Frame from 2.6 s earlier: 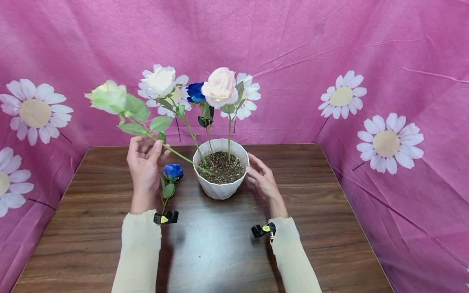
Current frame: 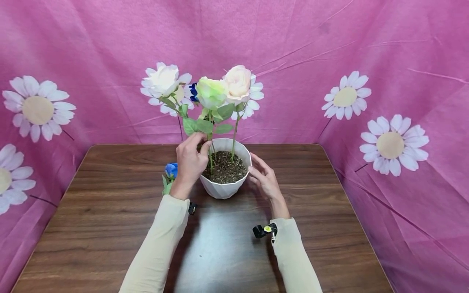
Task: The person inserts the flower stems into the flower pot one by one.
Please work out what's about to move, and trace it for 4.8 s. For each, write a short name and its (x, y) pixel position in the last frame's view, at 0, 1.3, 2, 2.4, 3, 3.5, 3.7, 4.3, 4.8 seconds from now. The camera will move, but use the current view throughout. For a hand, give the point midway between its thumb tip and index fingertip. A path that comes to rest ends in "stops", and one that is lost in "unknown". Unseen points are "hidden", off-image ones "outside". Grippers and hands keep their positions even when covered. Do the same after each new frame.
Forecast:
pale green rose: (210, 115) (197, 113) stops
bright blue rose: (169, 182) (169, 182) (169, 182) (169, 182) (169, 182) (171, 188) (167, 185) (153, 178) (142, 165)
left hand: (213, 140) (199, 137) (172, 172) (168, 191) (165, 210) (165, 213) (167, 212) (168, 191) (162, 176)

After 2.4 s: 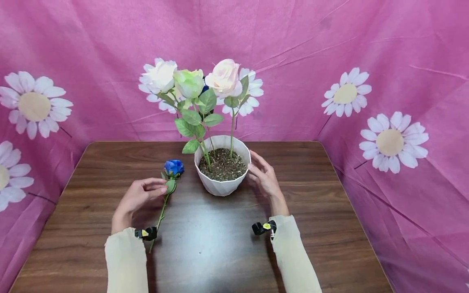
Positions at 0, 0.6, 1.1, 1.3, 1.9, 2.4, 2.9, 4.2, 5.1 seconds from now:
bright blue rose: (170, 184) (170, 184) (170, 186) (166, 182) (151, 175) (140, 162) (137, 144) (229, 116) (245, 123)
left hand: (167, 188) (164, 207) (165, 211) (166, 209) (167, 188) (160, 173) (164, 158) (232, 147) (241, 149)

